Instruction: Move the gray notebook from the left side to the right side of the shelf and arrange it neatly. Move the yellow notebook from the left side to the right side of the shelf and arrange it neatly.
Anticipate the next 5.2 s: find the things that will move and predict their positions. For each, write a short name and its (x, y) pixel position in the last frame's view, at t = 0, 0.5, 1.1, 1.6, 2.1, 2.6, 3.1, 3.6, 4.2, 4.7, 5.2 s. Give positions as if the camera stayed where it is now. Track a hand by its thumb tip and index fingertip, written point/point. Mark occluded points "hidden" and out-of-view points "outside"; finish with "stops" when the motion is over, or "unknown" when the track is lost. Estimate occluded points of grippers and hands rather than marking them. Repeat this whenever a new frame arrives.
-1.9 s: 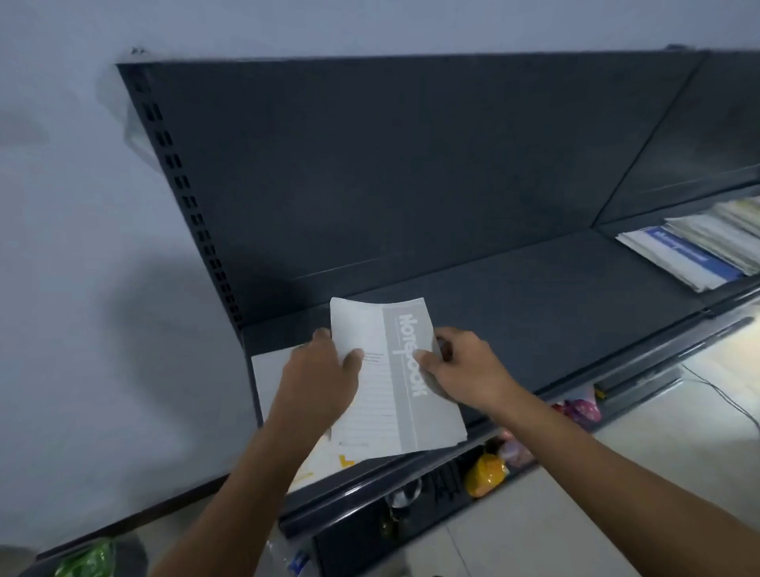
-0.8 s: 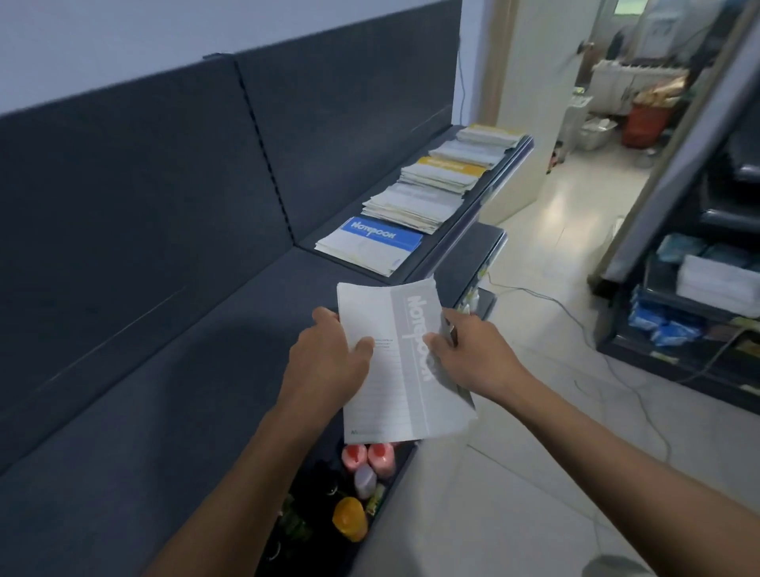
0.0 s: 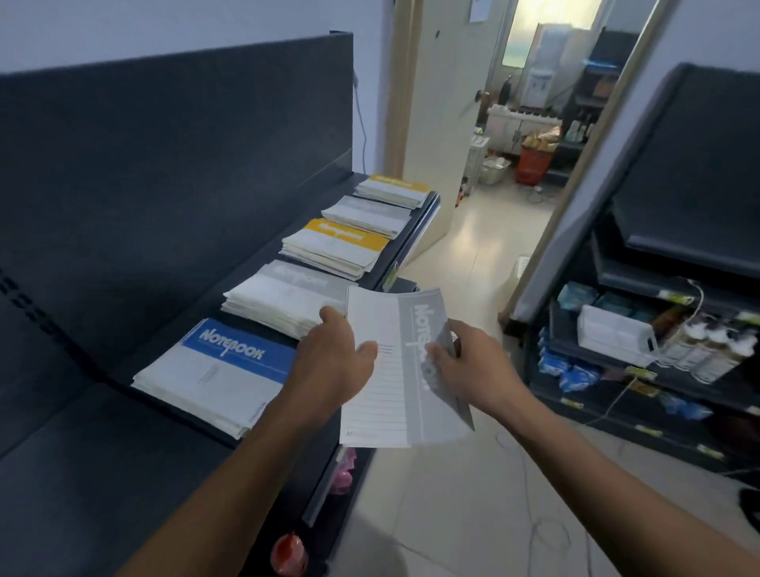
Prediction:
gray and white notebooks: (400, 368) (471, 285) (484, 225) (439, 183) (383, 195) (380, 204) (383, 200) (381, 197) hidden hidden hidden
left hand: (371, 338)/(344, 327) (453, 259)/(430, 249) (470, 204)/(449, 198) (422, 170)/(408, 169) (363, 197)/(351, 199) (361, 208)/(348, 211) (364, 204)/(346, 201) (357, 218)/(340, 216) (323, 387)/(304, 399) outside unknown
right hand: (435, 340)/(433, 336) (497, 266)/(495, 266) (504, 211)/(500, 212) (453, 169)/(448, 170) (383, 181)/(383, 178) (376, 194)/(382, 191) (372, 190)/(365, 187) (355, 208)/(343, 209) (319, 346)/(301, 352) outside outside

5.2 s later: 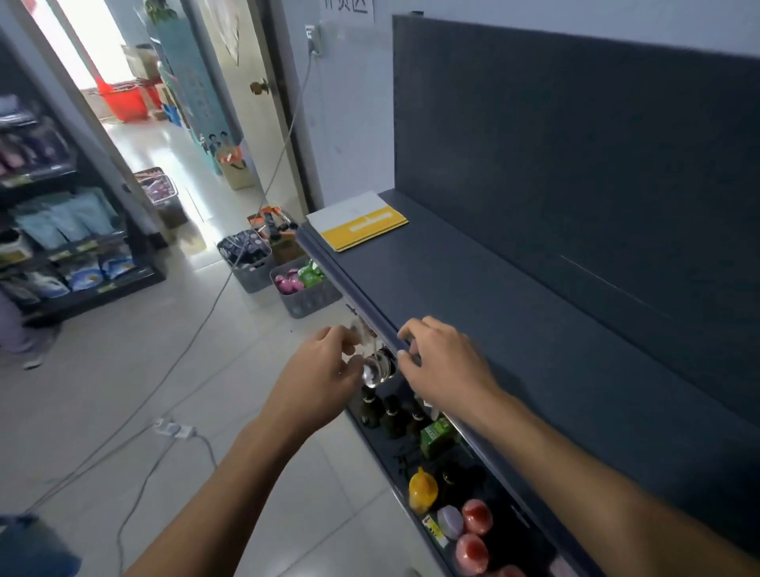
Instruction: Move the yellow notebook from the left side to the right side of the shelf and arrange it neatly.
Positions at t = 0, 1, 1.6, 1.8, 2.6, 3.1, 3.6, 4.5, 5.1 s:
left hand: (361, 352)/(359, 340) (297, 217)/(304, 214) (338, 196)/(341, 190) (345, 200)/(345, 200) (346, 197)/(345, 195) (352, 187)/(357, 186) (359, 188)/(361, 186) (340, 198)/(337, 192) (342, 196)/(344, 201)
right hand: (401, 345)/(401, 339) (338, 230)/(343, 229) (365, 229)/(377, 236) (364, 229)/(372, 234) (357, 210)/(359, 227) (367, 209)/(383, 217) (369, 212)/(381, 213) (356, 218)/(363, 227) (358, 216)/(375, 226)

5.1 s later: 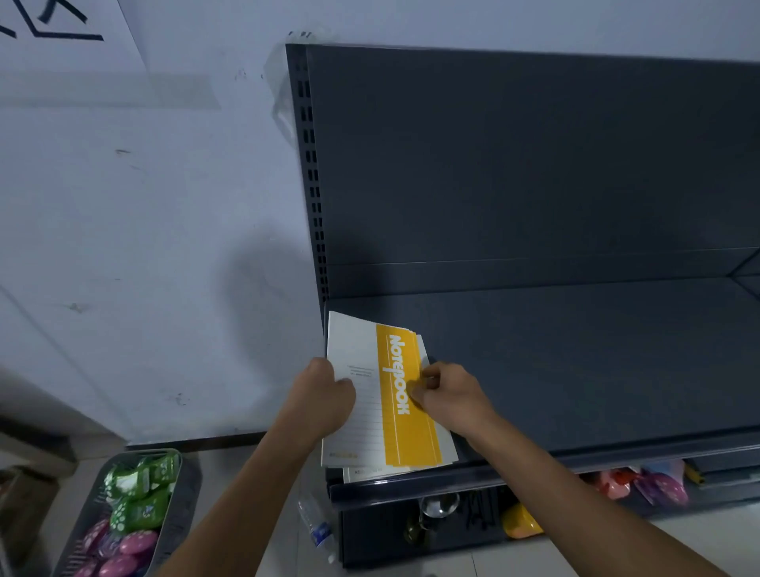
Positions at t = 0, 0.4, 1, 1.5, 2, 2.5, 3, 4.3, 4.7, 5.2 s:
yellow and white notebooks: (378, 394) (404, 358) (613, 385) outside outside outside outside outside outside outside
left hand: (340, 375)/(338, 377) (370, 335)/(365, 332) (583, 344)/(563, 334) outside outside outside outside outside outside outside
right hand: (410, 379)/(422, 368) (435, 340)/(442, 347) (653, 376)/(668, 374) outside outside outside outside outside outside outside

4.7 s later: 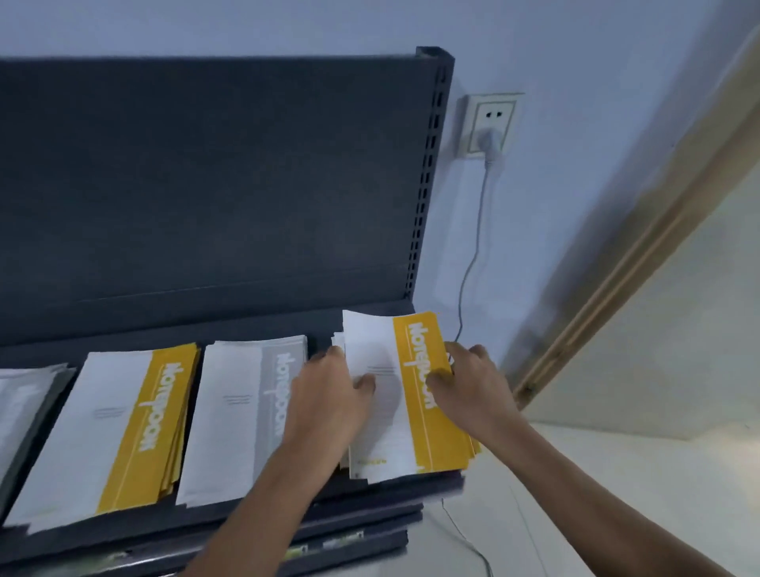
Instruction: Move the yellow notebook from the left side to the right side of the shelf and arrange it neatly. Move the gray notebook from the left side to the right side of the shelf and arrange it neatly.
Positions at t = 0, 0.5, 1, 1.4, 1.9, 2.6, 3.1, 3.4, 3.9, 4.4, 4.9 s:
yellow and white notebooks: (401, 395) (391, 397) (390, 384) stops
left hand: (368, 369)/(350, 372) (363, 373)/(337, 371) (328, 375)/(308, 370) (169, 445)/(152, 437) outside unknown
right hand: (438, 371)/(434, 362) (421, 374)/(424, 360) (404, 360)/(409, 335) (253, 416)/(249, 386) outside outside outside outside unknown

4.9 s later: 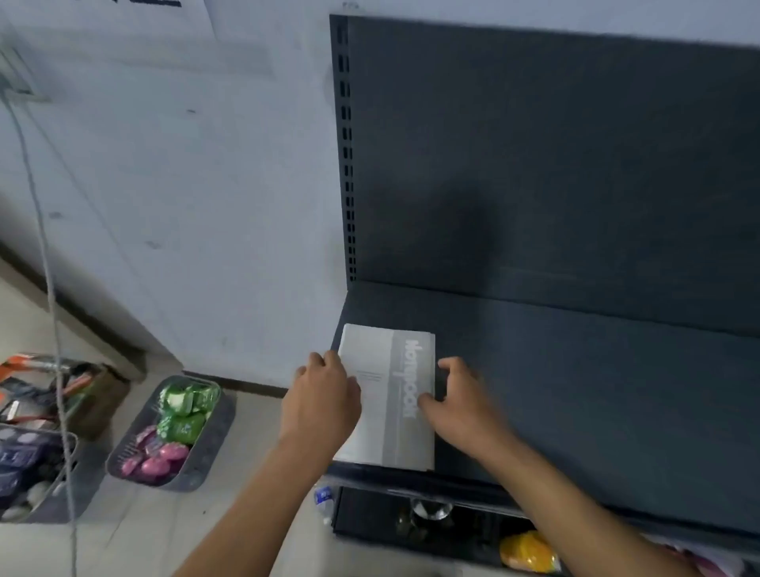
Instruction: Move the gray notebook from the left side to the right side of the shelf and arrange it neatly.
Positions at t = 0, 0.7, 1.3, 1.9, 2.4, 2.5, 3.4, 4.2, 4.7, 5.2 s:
gray and white notebooks: (385, 395) (389, 396) (429, 362) (584, 421) outside outside outside outside outside outside
left hand: (349, 371)/(337, 361) (357, 372)/(349, 366) (396, 337)/(382, 315) (563, 383)/(550, 363) outside outside outside outside outside outside
right hand: (418, 392)/(433, 366) (415, 386)/(432, 378) (466, 367)/(473, 354) (657, 445)/(666, 436) outside outside outside outside outside outside

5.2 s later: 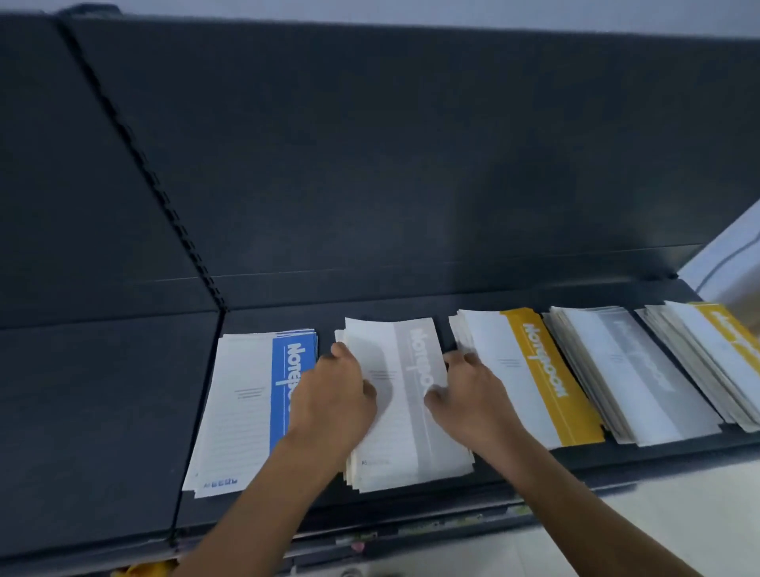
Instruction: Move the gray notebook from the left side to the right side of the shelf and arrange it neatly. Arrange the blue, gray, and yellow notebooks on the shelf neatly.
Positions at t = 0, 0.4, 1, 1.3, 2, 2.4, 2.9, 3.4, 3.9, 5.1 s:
stack of blue and white notebooks: (253, 407) (253, 407) (253, 407) (261, 408) (262, 402) (230, 362) (232, 388) (249, 403) (260, 416) (259, 418)
left hand: (363, 370)/(345, 365) (345, 364)/(325, 360) (221, 383)/(201, 376) (220, 386)/(204, 384) (236, 379)/(217, 365) (193, 372)/(191, 336) (198, 405)/(186, 367) (219, 392)/(200, 377) (233, 399)/(219, 397) (379, 377)/(339, 365)
right hand: (434, 382)/(441, 368) (430, 362)/(441, 338) (289, 374)/(298, 346) (272, 389)/(293, 359) (282, 386)/(305, 353) (265, 371)/(268, 336) (267, 410)/(275, 368) (296, 381)/(296, 378) (305, 393)/(309, 398) (421, 383)/(444, 344)

